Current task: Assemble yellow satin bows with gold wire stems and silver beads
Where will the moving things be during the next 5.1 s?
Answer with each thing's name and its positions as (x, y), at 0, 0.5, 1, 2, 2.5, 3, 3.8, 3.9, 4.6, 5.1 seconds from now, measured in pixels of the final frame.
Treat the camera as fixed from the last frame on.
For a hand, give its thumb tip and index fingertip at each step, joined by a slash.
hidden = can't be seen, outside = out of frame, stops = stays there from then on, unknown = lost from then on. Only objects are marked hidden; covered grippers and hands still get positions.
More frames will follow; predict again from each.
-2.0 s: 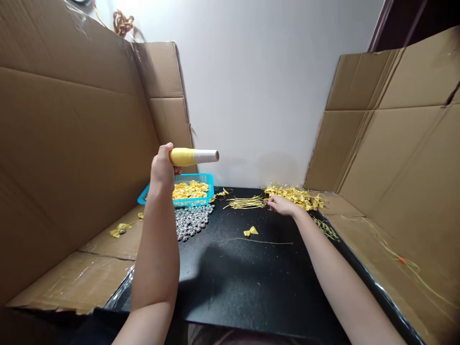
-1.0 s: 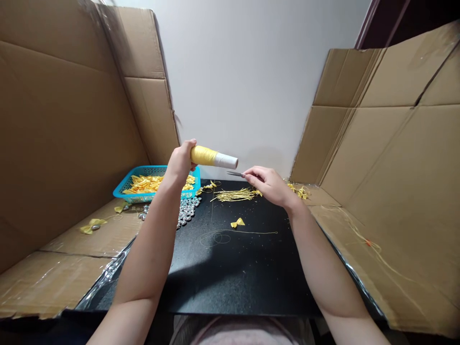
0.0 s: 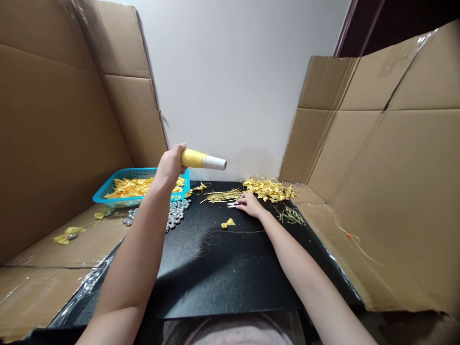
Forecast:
yellow thread cone: (201, 160) (232, 179) (309, 184) (312, 188) stops
red needle threader: (349, 235) (349, 235) (349, 235) (349, 235) (349, 230) (361, 230) outside outside outside (258, 223)
left hand: (184, 145)/(183, 157) (224, 166)/(221, 177) (235, 177)/(230, 180) (256, 231)/(253, 230) (257, 238)/(252, 239) (272, 242)/(267, 245) (298, 233)/(296, 233) (311, 225)/(310, 223) (326, 210)/(326, 212) (253, 237)/(251, 238)
right hand: (236, 207)/(235, 204) (238, 183)/(233, 183) (311, 183)/(315, 184) (337, 184)/(340, 182) (346, 232)/(348, 231) (352, 229)/(360, 231) outside outside outside (262, 229)/(259, 230)

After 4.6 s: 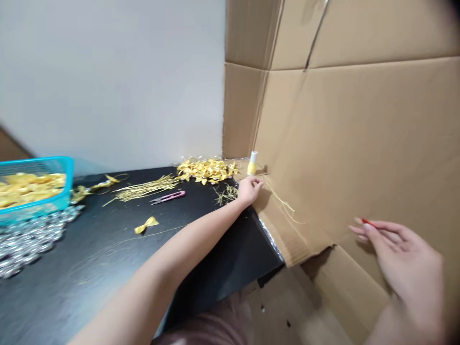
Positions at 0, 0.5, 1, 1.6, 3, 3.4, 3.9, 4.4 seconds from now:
red needle threader: (365, 221) (154, 230) (155, 250) (153, 250) (198, 248) stops
sewing needle: hidden (148, 240) (139, 253) (142, 253) (194, 260) stops
length of yellow thread: (147, 236) (147, 236) (147, 236) (147, 236) (212, 218) (209, 219) (204, 204) (143, 191)
left hand: (262, 184)/(262, 186) (149, 252)/(153, 250) (136, 265)/(143, 254) (137, 267)/(145, 255) (194, 222)/(195, 226) (193, 223)/(194, 227) (184, 211)/(184, 216) (107, 147)/(101, 160)
right hand: (363, 226)/(368, 228) (157, 238)/(157, 239) (143, 257)/(146, 257) (141, 260)/(143, 260) (206, 227)/(206, 224) (201, 222)/(202, 225) (189, 214)/(189, 213) (115, 133)/(118, 140)

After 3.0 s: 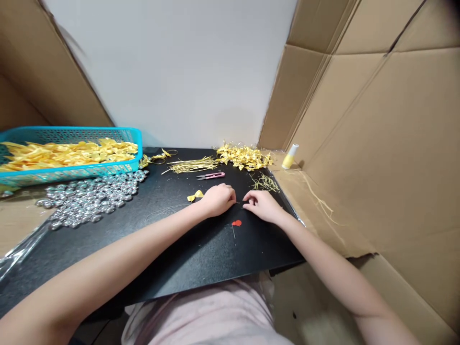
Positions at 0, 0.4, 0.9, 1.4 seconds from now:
length of yellow thread: (238, 202) (236, 203) (234, 188) (188, 167)
left hand: (233, 201)/(233, 204) (232, 201)/(232, 205) (231, 188)/(229, 194) (194, 120)/(191, 131)
right hand: (243, 207)/(243, 205) (238, 202)/(239, 205) (235, 192)/(235, 191) (199, 109)/(200, 115)

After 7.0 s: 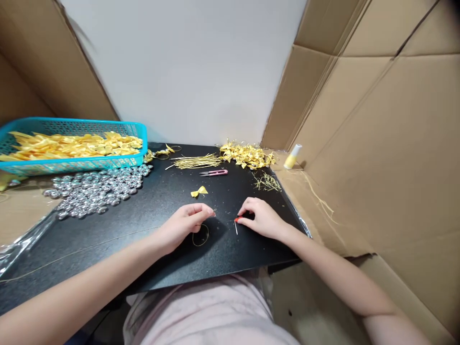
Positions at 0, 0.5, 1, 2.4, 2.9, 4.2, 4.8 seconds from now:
red needle threader: (238, 218) (223, 207) (218, 210) (214, 210) hidden (225, 214) (217, 211)
sewing needle: (236, 228) (216, 219) (213, 221) hidden hidden hidden hidden
left hand: (215, 211)/(210, 219) (213, 210)/(211, 218) (209, 209)/(210, 216) (210, 212)/(212, 217) (212, 210)/(213, 215) (217, 217)/(220, 217) (215, 211)/(215, 216)
right hand: (237, 220)/(240, 219) (221, 210)/(225, 208) (218, 211)/(221, 211) (216, 210)/(214, 214) (218, 216)/(213, 217) (219, 213)/(216, 217) (216, 212)/(223, 223)

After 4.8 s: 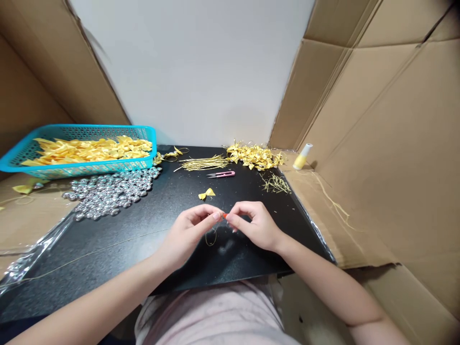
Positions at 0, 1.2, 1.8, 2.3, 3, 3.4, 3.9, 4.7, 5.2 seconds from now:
red needle threader: (225, 216) (228, 218) (225, 222) (225, 226) (226, 224) (226, 221) (228, 216) stops
length of yellow thread: (210, 243) (211, 242) (209, 244) (210, 244) (210, 246) (213, 242) (217, 224) (218, 218) (217, 229)
left hand: (223, 215)/(223, 220) (220, 219)/(222, 220) (223, 225)/(224, 226) (225, 224)/(219, 231) (223, 226)/(219, 233) (218, 229)/(221, 227) (219, 231)/(217, 228) (221, 227)/(222, 229) (215, 223)/(215, 229)
right hand: (224, 216)/(232, 228) (228, 218)/(234, 229) (226, 222)/(233, 232) (225, 228)/(233, 236) (226, 225)/(232, 234) (228, 224)/(234, 231) (229, 219)/(235, 226) stops

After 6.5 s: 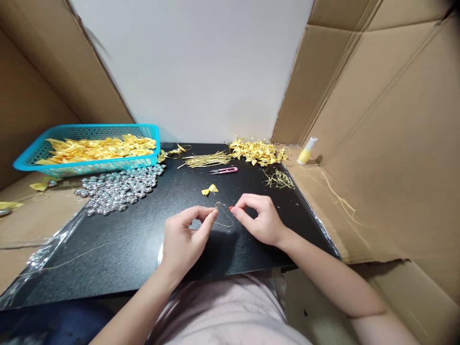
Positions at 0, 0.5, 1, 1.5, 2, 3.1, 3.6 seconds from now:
red needle threader: (231, 208) (231, 209) (228, 211) (226, 210) (226, 211) (230, 211) (234, 199)
left hand: (216, 214)/(216, 219) (217, 214)/(217, 217) (215, 212)/(210, 224) (213, 210)/(209, 223) (217, 209)/(210, 223) (211, 207)/(207, 221) (215, 208)/(206, 225)
right hand: (233, 209)/(240, 221) (231, 211)/(239, 222) (230, 213)/(239, 225) (228, 210)/(233, 221) (226, 212)/(231, 223) (230, 211)/(235, 222) (235, 201)/(233, 207)

